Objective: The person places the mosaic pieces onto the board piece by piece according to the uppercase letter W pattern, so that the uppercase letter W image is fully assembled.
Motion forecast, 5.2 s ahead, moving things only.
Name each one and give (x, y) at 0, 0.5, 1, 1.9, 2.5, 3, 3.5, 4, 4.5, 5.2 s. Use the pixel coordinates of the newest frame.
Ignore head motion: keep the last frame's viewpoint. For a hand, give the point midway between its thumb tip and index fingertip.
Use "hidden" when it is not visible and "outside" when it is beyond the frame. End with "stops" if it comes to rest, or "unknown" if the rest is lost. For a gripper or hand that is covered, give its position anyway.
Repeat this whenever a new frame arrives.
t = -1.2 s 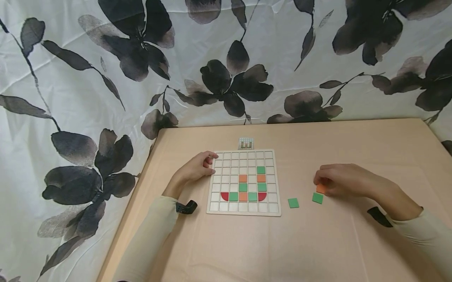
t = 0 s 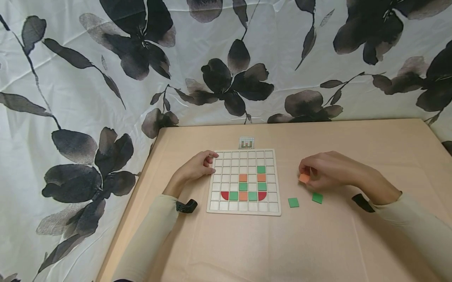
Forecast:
orange square tile: (304, 179) (283, 173) (264, 173) (238, 176) (227, 178) stops
right hand: (306, 181) (286, 175) (265, 173) (237, 177) (226, 178) (225, 177) (237, 175) (264, 179) (289, 191) (294, 207)

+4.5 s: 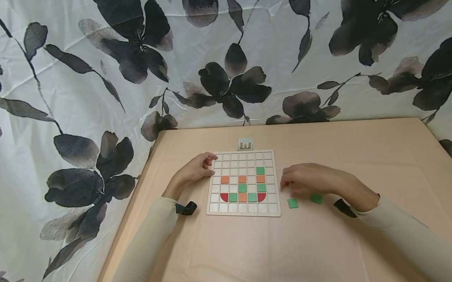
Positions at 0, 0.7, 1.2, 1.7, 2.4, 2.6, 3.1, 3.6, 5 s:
green square tile: (292, 204) (292, 206) (293, 206) (292, 205) (279, 192) (272, 189) (248, 185) (230, 185) (226, 186)
right hand: (287, 192) (292, 208) (294, 207) (294, 206) (280, 193) (274, 189) (249, 187) (229, 185) (237, 181)

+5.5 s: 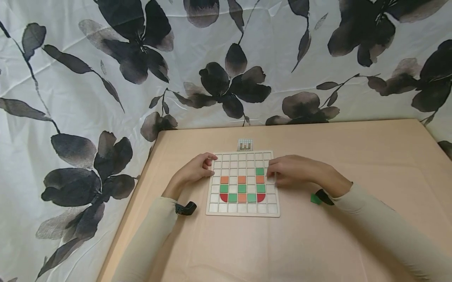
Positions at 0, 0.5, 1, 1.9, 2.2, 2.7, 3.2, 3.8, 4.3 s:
green square tile: (316, 200) (316, 200) (317, 200) (314, 197) (313, 197) (300, 187) (272, 173) (240, 168) (227, 169)
right hand: (272, 182) (305, 197) (316, 202) (316, 200) (314, 199) (300, 189) (273, 175) (240, 169) (225, 170)

